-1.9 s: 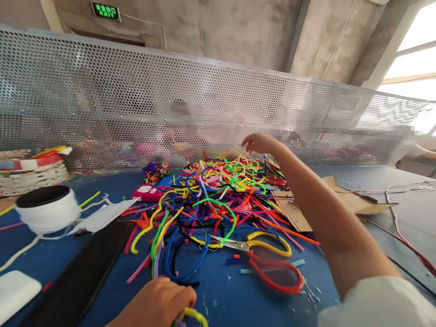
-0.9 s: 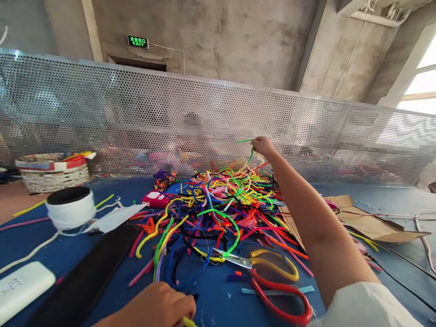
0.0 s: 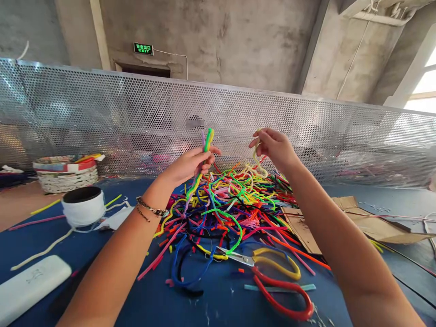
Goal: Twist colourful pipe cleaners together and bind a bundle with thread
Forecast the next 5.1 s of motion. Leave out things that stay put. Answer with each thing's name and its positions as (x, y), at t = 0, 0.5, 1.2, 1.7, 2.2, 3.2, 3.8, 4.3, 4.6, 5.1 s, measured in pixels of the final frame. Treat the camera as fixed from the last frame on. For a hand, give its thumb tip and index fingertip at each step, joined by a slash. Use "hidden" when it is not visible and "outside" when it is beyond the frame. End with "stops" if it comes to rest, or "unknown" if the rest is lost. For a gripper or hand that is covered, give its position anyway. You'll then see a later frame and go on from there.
bundle of colourful pipe cleaners: (201, 167) (199, 171) (214, 179) (222, 184) (249, 166) (223, 203) (228, 207) (226, 212) (227, 209) (226, 208)
left hand: (211, 154)/(220, 156) (208, 158)/(215, 158) (224, 170)/(221, 180) (232, 174)/(229, 185) (224, 177)/(219, 188) (226, 178)/(223, 182) (227, 171)/(220, 179) (226, 174)/(222, 183) (222, 170)/(213, 184) (223, 174)/(222, 178)
right hand: (258, 133)/(254, 138) (214, 166)/(217, 175) (229, 158)/(230, 162) (222, 168)/(213, 176) (277, 141)/(260, 145) (216, 177)/(215, 202) (222, 182)/(202, 196) (215, 189)/(199, 204) (219, 182)/(215, 212) (216, 185)/(214, 205)

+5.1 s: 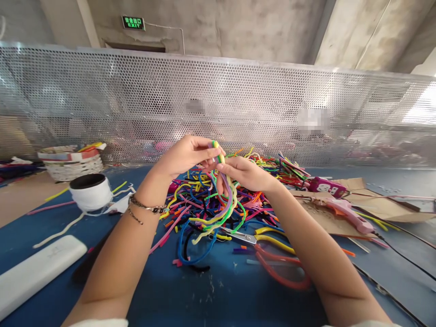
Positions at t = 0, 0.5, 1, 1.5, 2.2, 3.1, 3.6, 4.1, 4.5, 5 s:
bundle of colourful pipe cleaners: (228, 189) (226, 180) (216, 176) (164, 155) (188, 177) (192, 179) (204, 180) (204, 183) (211, 176) (188, 165)
cream pipe cleaner: hidden hidden hidden hidden hidden (218, 138) (214, 147) (213, 148) (212, 158) (204, 173)
left hand: (223, 154)/(223, 159) (216, 128)/(213, 143) (217, 128)/(225, 143) (148, 101)/(155, 116) (201, 135)/(197, 142) (211, 145)/(211, 140) (211, 134)/(219, 143) (214, 135)/(212, 151) (208, 130)/(214, 130) (171, 114)/(180, 111)
right hand: (216, 166)/(215, 186) (216, 150)/(213, 163) (208, 158)/(209, 175) (247, 153)/(242, 160) (247, 159)/(248, 158) (224, 141)/(225, 147) (209, 153)/(205, 155) (208, 155)/(205, 158) (209, 153)/(208, 157) (206, 169)/(211, 184)

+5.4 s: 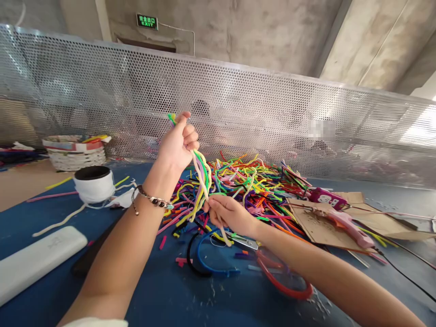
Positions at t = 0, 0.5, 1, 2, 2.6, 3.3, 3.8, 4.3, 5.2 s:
bundle of colourful pipe cleaners: (200, 167) (198, 167) (198, 174) (198, 183) (206, 179) (195, 173) (189, 168) (190, 165) (188, 169)
cream pipe cleaner: (208, 197) (218, 194) (211, 198) (182, 210) (202, 208) (153, 192) (151, 190) (162, 202) (166, 201)
pale yellow pipe cleaner: hidden hidden hidden (246, 165) (211, 172) (198, 193) (197, 190) (194, 191) (197, 183)
left hand: (186, 116)/(189, 116) (198, 117)/(201, 121) (204, 127)/(212, 131) (209, 132)/(221, 146) (196, 125)/(212, 140) (175, 118)/(180, 133) (162, 113)/(169, 126) (175, 98)/(185, 125) (190, 105)/(192, 127)
right hand: (206, 201)/(206, 213) (243, 157)/(237, 161) (246, 167)/(247, 175) (242, 154)/(240, 163) (211, 176)/(209, 184) (201, 217)/(192, 234) (207, 220)/(204, 238) (213, 204)/(214, 222) unknown

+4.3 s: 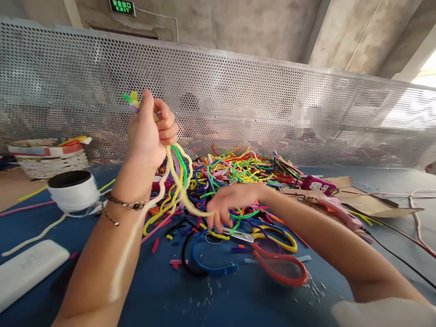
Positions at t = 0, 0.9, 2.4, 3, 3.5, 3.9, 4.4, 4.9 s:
bundle of colourful pipe cleaners: (176, 163) (174, 168) (193, 180) (192, 173) (181, 167) (183, 165) (187, 170) (196, 174)
cream pipe cleaner: (146, 207) (150, 205) (167, 210) (192, 202) (173, 196) (171, 197) (178, 199) (185, 205)
pale yellow pipe cleaner: (182, 191) (185, 182) hidden hidden hidden hidden hidden hidden
lime green pipe cleaner: hidden hidden (211, 185) (212, 170) hidden hidden hidden hidden
yellow pipe cleaner: hidden hidden hidden hidden hidden (245, 159) (248, 132) (203, 154)
left hand: (151, 88)/(164, 119) (169, 95)/(173, 121) (208, 133)/(207, 139) (197, 124)/(204, 128) (179, 118)/(182, 121) (184, 119)/(187, 123) (193, 125)/(196, 129) (209, 134)/(212, 143)

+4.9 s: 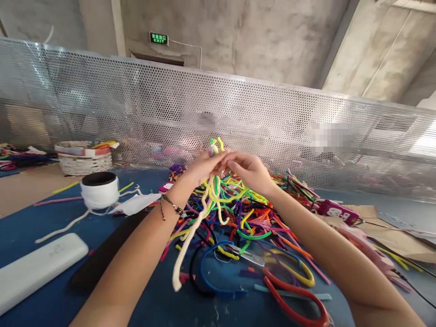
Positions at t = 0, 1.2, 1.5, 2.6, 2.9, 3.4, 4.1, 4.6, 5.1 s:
bundle of colourful pipe cleaners: (212, 186) (206, 178) (195, 175) (184, 171) (187, 169) (189, 173) (199, 181) (208, 181) (214, 177)
cream pipe cleaner: (200, 216) (164, 192) (157, 202) (139, 194) (140, 193) (143, 193) (204, 211) (170, 204) (232, 206)
yellow pipe cleaner: (221, 168) (213, 202) (204, 204) hidden hidden hidden hidden hidden hidden
yellow pipe cleaner: hidden hidden hidden hidden hidden (280, 158) (219, 182) (217, 199) hidden
left hand: (228, 150)/(230, 159) (190, 131)/(194, 139) (180, 126)/(182, 132) (179, 129)/(180, 126) (183, 128)/(185, 125) (187, 129)/(189, 128) (222, 153)/(220, 152) (222, 138)/(216, 152) (218, 135)/(227, 148)
right hand: (228, 166)/(223, 171) (214, 218)/(211, 236) (211, 231)/(209, 253) (260, 180)/(261, 178) (260, 176)/(262, 175) (257, 155)/(255, 156) (216, 188)/(215, 205) (213, 205)/(209, 225) (212, 178)/(222, 167)

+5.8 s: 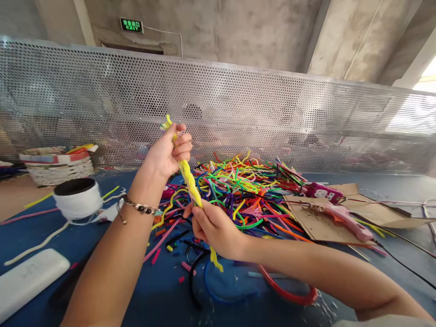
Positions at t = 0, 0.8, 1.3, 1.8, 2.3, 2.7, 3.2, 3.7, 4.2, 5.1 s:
bundle of colourful pipe cleaners: (189, 180) (181, 168) (179, 169) (181, 171) (189, 180) (197, 183) (198, 180) (190, 175) (182, 168) (185, 170)
cream pipe cleaner: hidden hidden (149, 203) (171, 206) (196, 209) (213, 211) (219, 196) (216, 180) (196, 187) (204, 182)
dark green pipe cleaner: hidden hidden hidden (259, 148) (218, 171) (209, 172) (209, 168) (203, 153) (185, 162) hidden
left hand: (179, 126)/(185, 131) (157, 117)/(162, 122) (161, 114)/(170, 123) (171, 117)/(178, 125) (200, 134)/(200, 141) (207, 135)/(205, 147) (205, 136)/(206, 142) (184, 126)/(185, 134) (167, 123)/(173, 127) (175, 133)/(171, 125)
right hand: (192, 208)/(188, 219) (208, 208)/(209, 219) (246, 166)/(248, 163) (249, 147)/(249, 146) (215, 139)/(210, 138) (198, 151)/(202, 147) (198, 148)/(211, 141) (205, 161)/(202, 170) (197, 179)/(198, 191) unknown

